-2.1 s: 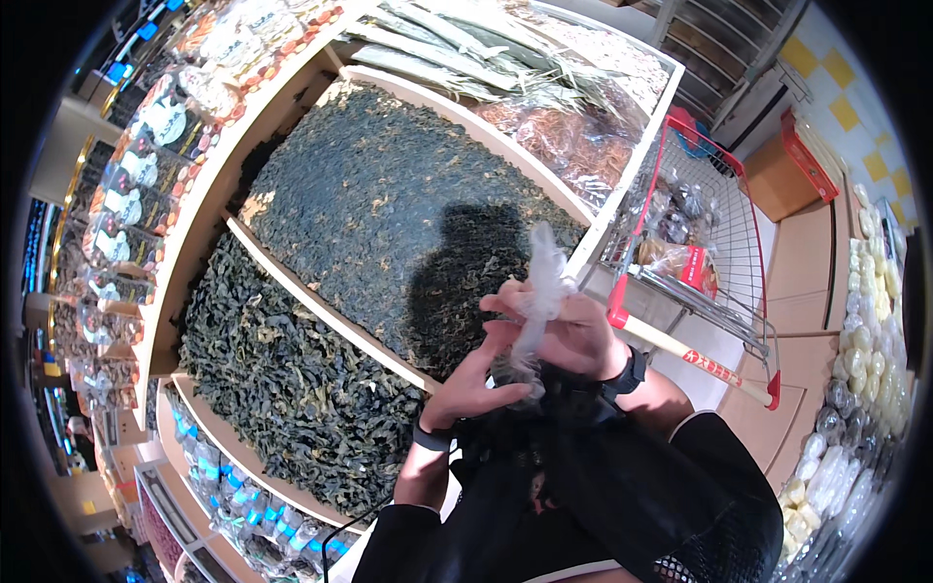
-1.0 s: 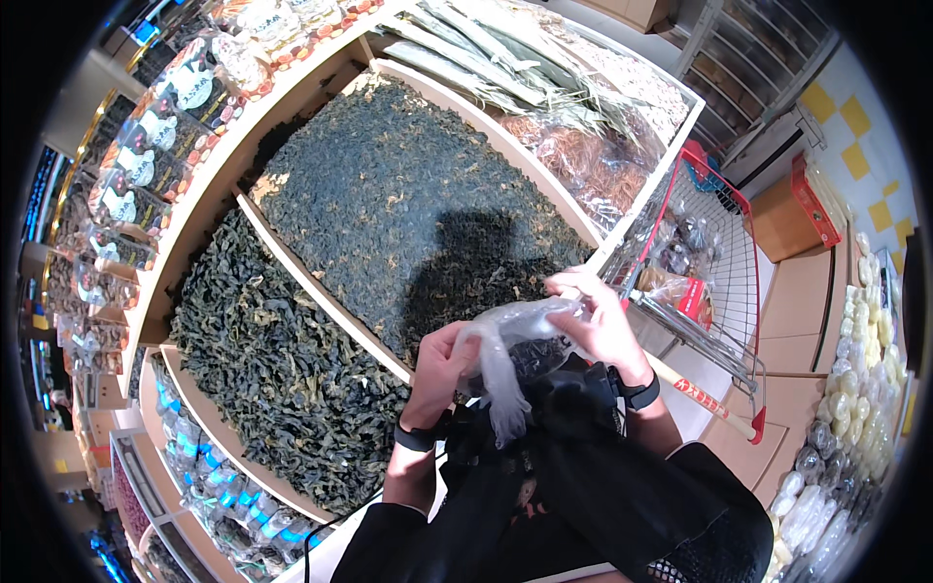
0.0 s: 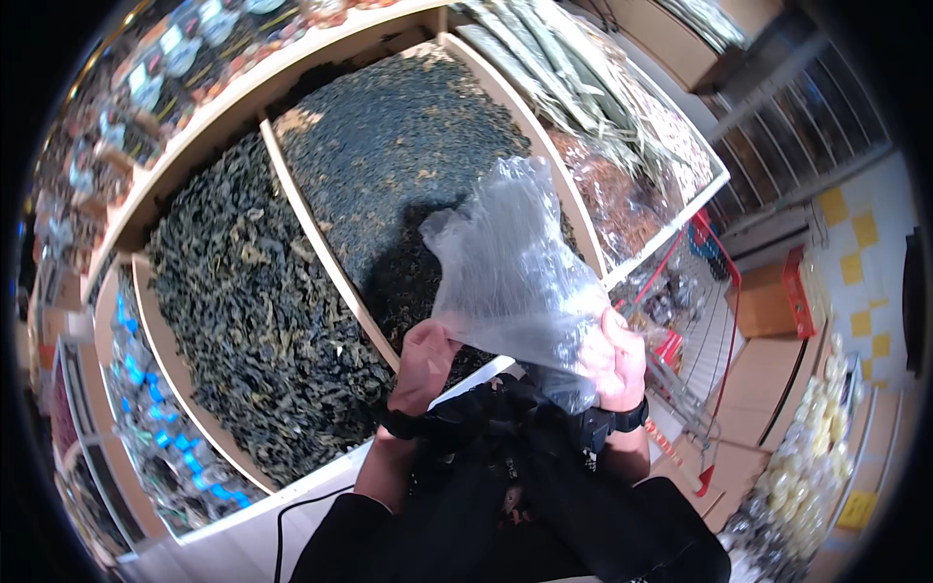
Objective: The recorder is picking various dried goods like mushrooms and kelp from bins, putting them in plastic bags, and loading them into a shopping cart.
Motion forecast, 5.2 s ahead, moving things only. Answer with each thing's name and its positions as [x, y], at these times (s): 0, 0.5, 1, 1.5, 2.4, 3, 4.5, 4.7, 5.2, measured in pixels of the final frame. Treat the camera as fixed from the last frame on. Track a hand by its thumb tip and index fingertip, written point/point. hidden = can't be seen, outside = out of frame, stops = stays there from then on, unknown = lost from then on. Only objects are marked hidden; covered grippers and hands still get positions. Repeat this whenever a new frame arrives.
clear plastic bag for seaweed: [513, 277] [478, 231] [439, 177] [452, 172] [473, 109] [463, 101] [413, 208] [415, 216] [419, 187]
left hand: [444, 326]/[459, 315] [416, 319]/[477, 291] [418, 272]/[395, 258] [399, 218]/[399, 226] [337, 30]/[322, 61] [331, 100]/[323, 41] [368, 209]/[380, 204] [348, 218]/[349, 214] [394, 229]/[356, 217]
right hand: [608, 315]/[582, 300] [528, 191]/[520, 199] [481, 207]/[501, 169] [509, 151]/[505, 160] [607, 46]/[593, 54] [619, 31]/[615, 44] [401, 141]/[411, 130] [405, 168]/[422, 135] [596, 269]/[591, 252]

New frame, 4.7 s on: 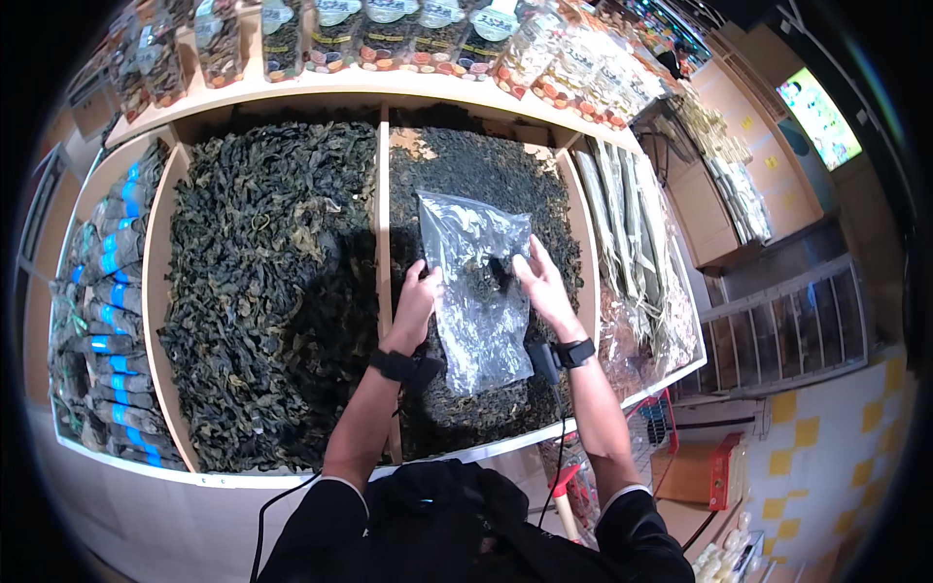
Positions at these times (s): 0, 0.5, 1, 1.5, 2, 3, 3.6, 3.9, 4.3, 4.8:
clear plastic bag for seaweed: [478, 291] [497, 273] stops
red-trimmed shopping cart: [634, 452] [634, 452] [634, 452] [686, 491] [699, 475] [716, 435] [712, 415] [713, 411] [711, 406] [705, 412]
left hand: [438, 266]/[430, 258] [480, 302]/[445, 269] [590, 380]/[583, 332] [608, 468]/[613, 451] [623, 454]/[630, 441] [678, 433]/[679, 430] [683, 423]/[680, 419] [680, 435]/[679, 428] [677, 430]/[675, 424] [673, 433]/[669, 429]
right hand: [514, 256]/[531, 232] [608, 403]/[609, 389] [624, 518]/[630, 514] [635, 526]/[637, 529] [652, 518]/[655, 518] [691, 472]/[691, 471] [698, 411]/[695, 412] [650, 403]/[648, 405] [645, 400]/[645, 403] [656, 401]/[654, 403]

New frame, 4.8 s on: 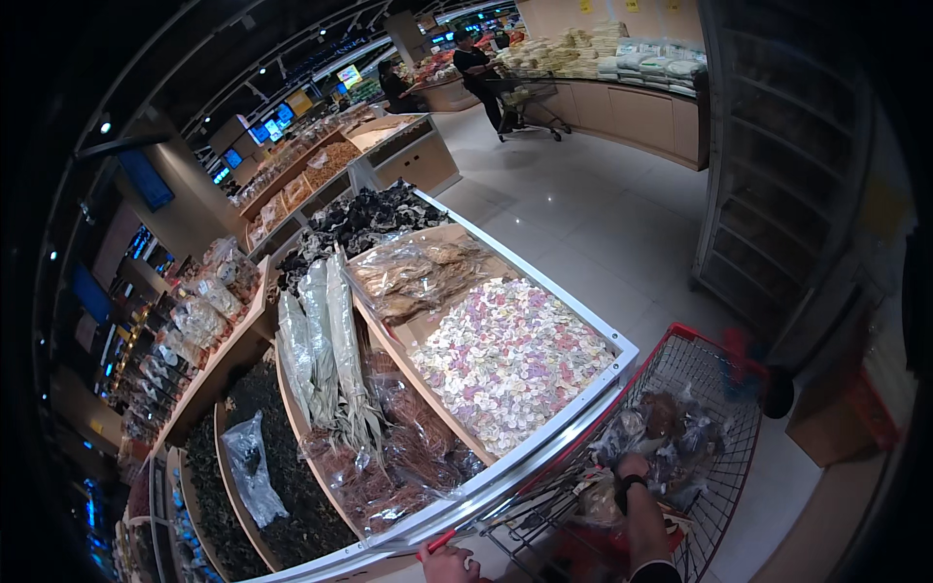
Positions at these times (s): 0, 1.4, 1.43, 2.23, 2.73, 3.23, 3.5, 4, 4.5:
red-trimmed shopping cart: [656, 463] [646, 489] stops
bundle of dried bamboo leaves: hidden [610, 548] [604, 549] outside [637, 379] [476, 450] [391, 431] [280, 430] [211, 381]
left hand: [471, 562]/[468, 557] [475, 549]/[467, 513] [482, 549]/[471, 509] [536, 564]/[550, 530] [545, 547]/[552, 482] [397, 553]/[427, 525] [328, 536]/[353, 505] [243, 452]/[251, 433] [221, 373]/[222, 356]
right hand: [620, 459]/[624, 459] [648, 569]/[647, 571] [647, 573]/[645, 574] outside [610, 542]/[625, 511] [442, 579]/[448, 552] [382, 553]/[390, 533] [316, 504]/[319, 485] [399, 488]/[406, 472]

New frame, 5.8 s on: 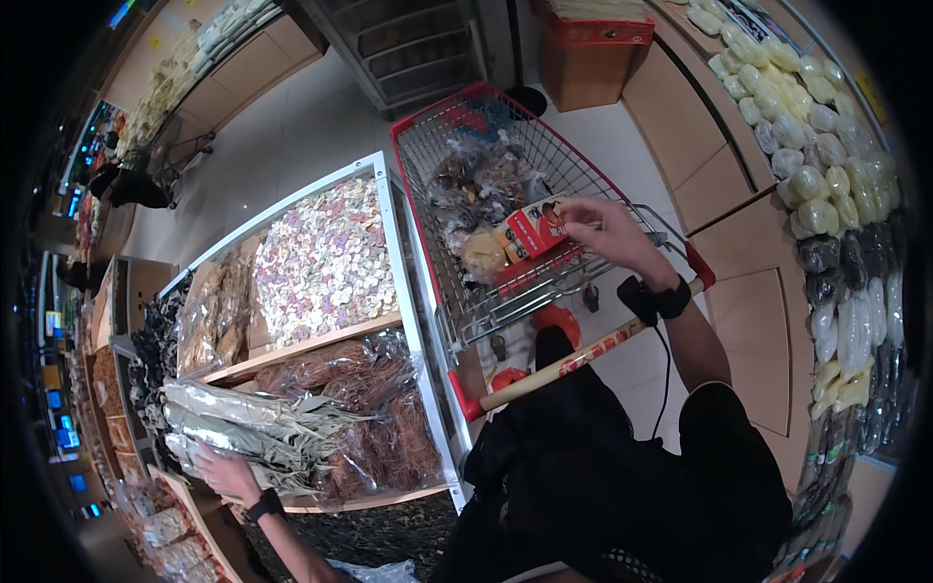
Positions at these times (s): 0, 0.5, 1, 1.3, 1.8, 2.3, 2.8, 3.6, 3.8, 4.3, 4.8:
red-trimmed shopping cart: [510, 219] [510, 219] [506, 218] [498, 221] [496, 221] [488, 244] [502, 246] [487, 225] [487, 220] [490, 218] [503, 239]
bundle of dried bamboo leaves: [233, 449] [241, 476] stops
bag of brown stringy dried mushrooms: [450, 172] [450, 172] [450, 172] [450, 172] [450, 172] [450, 172] [450, 172] [450, 172] [442, 183] [449, 163] [494, 324]
left hand: [225, 449]/[197, 434] [501, 361]/[487, 346] [502, 362]/[500, 361] [499, 370]/[498, 370] [503, 370]/[501, 370] [501, 392]/[496, 390] [506, 390]/[503, 388] [499, 384]/[499, 384] [501, 382]/[500, 380] [499, 385]/[497, 383] [466, 395]/[401, 404]
right hand: [569, 225]/[562, 208] [518, 142]/[517, 133] [506, 192]/[513, 175] [504, 192]/[513, 193] [478, 205]/[470, 199] [502, 207]/[502, 201] [520, 198]/[521, 199] [464, 171]/[469, 157] [442, 172]/[454, 161] [471, 167]/[474, 159] [517, 249]/[491, 242]

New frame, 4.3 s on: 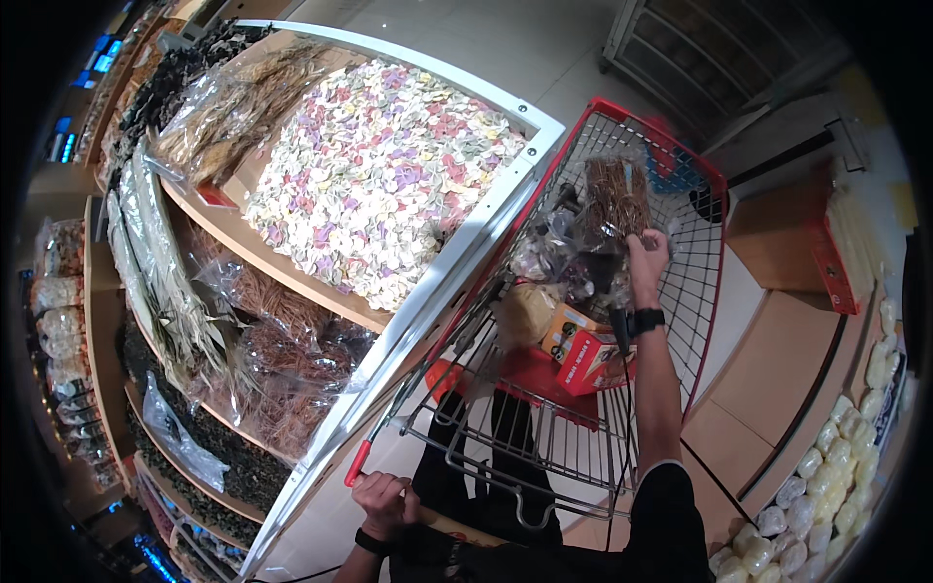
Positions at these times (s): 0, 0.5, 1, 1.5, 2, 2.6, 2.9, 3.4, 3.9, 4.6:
red-trimmed shopping cart: [583, 306] [569, 343] [569, 343] [569, 343] [569, 343] [572, 394] [571, 464] [603, 355] [592, 271] [633, 260]
bag of brown stringy dried mushrooms: [617, 201] [453, 508] [279, 523] [236, 451] [254, 406] [240, 411] stops
small bag of multicolored pasta: [532, 257] [532, 257] [532, 257] [532, 257] [532, 257] [532, 257] [532, 257] [532, 257] [541, 236] [580, 209]
left hand: [404, 486]/[404, 484] [355, 527]/[285, 484] [276, 553]/[257, 500] [217, 472]/[207, 426] [230, 410]/[220, 365] [240, 465]/[232, 428] [272, 490]/[258, 464] [411, 490]/[399, 500] [418, 479]/[405, 491] [461, 448]/[446, 457]
right hand: [630, 233]/[642, 230] [537, 547]/[531, 506] [247, 526]/[227, 497] [251, 483]/[248, 444] [410, 518]/[424, 493] [505, 524]/[512, 519] [501, 568]/[512, 543] [568, 256]/[566, 254] [520, 243]/[526, 237] [590, 217]/[591, 219]

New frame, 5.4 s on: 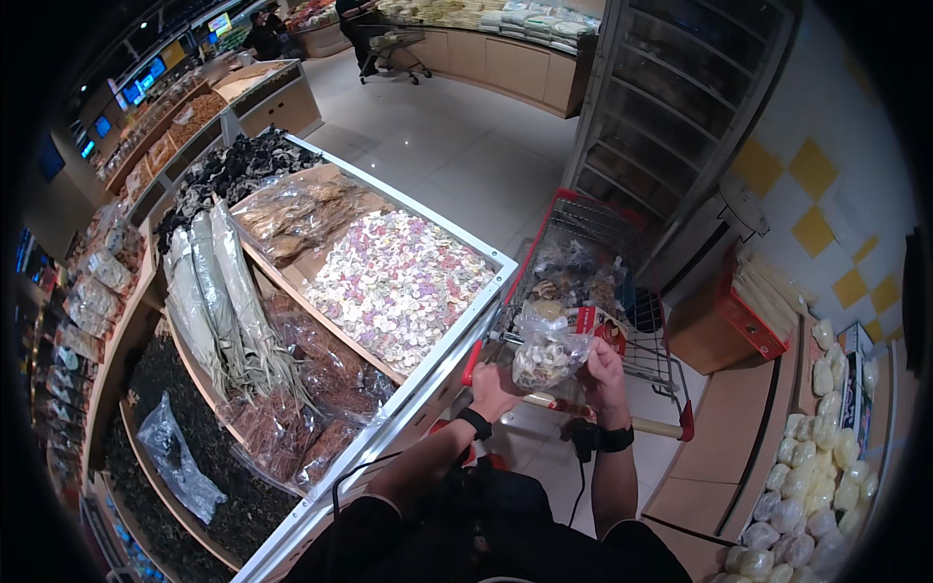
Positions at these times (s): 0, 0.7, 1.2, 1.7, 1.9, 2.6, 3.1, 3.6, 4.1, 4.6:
red-trimmed shopping cart: [583, 313] [580, 289] stops
small bag of multicolored pasta: [548, 354] [422, 301] [364, 334] [446, 312] [472, 281] [448, 307] [456, 282] [452, 278] [407, 275] [420, 310]
left hand: [526, 376]/[512, 378] [397, 318]/[425, 314] [353, 335]/[372, 319] [437, 307]/[446, 305] [447, 303]/[446, 288] [448, 304]/[442, 293] [426, 337]/[423, 333] [439, 301]/[443, 289] [414, 284]/[414, 282] [412, 305]/[414, 298]
right hand: [591, 348]/[582, 350] [425, 282]/[433, 291] [372, 305]/[369, 294] [453, 275]/[455, 286] [470, 265]/[470, 275] [456, 278]/[454, 276] [522, 216]/[535, 223] [494, 204]/[500, 206] [415, 294]/[408, 268] [448, 288]/[442, 286]

